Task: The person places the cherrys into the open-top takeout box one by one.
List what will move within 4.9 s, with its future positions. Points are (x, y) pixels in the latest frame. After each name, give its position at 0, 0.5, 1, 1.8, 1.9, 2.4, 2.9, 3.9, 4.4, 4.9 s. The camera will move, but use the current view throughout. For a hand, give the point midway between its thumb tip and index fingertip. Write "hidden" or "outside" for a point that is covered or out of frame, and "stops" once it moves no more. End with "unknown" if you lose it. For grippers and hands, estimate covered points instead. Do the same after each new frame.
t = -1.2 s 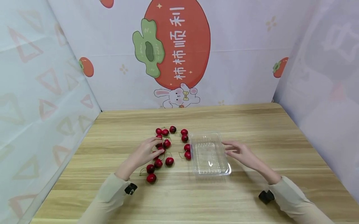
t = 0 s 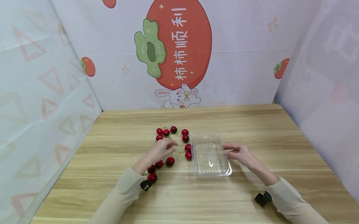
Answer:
pair of red cherries: (188, 152) (188, 152) (188, 152) (187, 153) (186, 154) (185, 145) (187, 141) (197, 142) (198, 143) (198, 145)
left hand: (176, 148) (180, 152) (181, 154) (182, 151) (182, 150) (181, 142) (184, 139) (195, 141) (195, 143) (195, 145)

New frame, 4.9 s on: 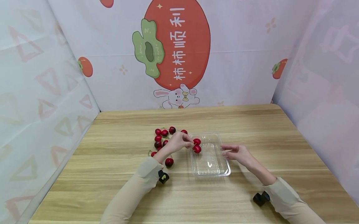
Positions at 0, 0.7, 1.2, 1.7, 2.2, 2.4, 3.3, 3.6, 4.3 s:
left hand: (194, 145) (194, 145) (190, 141) (183, 137) (177, 134) stops

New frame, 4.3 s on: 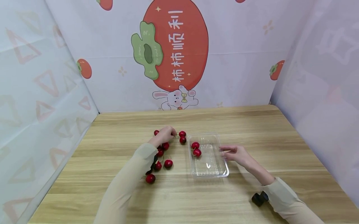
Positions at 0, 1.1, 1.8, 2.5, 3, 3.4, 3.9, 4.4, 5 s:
pair of red cherries: (182, 137) (183, 138) (184, 138) (182, 132) (183, 131) (187, 132) (192, 135) (198, 139) (203, 144)
left hand: (176, 137) (176, 139) (177, 137) (175, 133) (176, 130) (180, 132) (185, 134) (191, 138) (196, 142)

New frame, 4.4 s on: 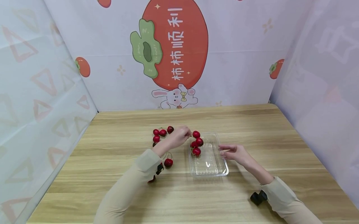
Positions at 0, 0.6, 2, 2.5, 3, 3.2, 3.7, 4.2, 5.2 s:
pair of red cherries: (197, 138) (202, 143) (204, 147) stops
left hand: (190, 136) (195, 141) (198, 145) (199, 145) (197, 142) (195, 139) (187, 135) (180, 136) (171, 148)

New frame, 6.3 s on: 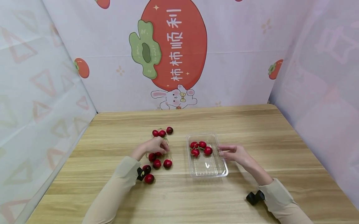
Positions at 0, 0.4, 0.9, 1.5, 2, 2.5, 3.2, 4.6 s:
pair of red cherries: (162, 163) (162, 163) (163, 163) (170, 157) (171, 150) (176, 147) (185, 147) (197, 150)
left hand: (167, 153) (167, 153) (167, 152) (168, 147) (168, 142) (172, 138) (183, 137) (195, 141)

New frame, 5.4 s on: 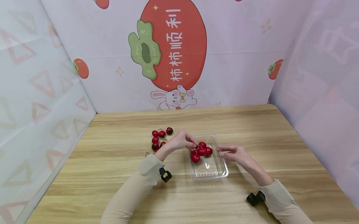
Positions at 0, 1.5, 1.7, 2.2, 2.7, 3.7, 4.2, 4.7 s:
left hand: (196, 146) (193, 143) (192, 142) (185, 140) (176, 140) (157, 142) (149, 145) (146, 149)

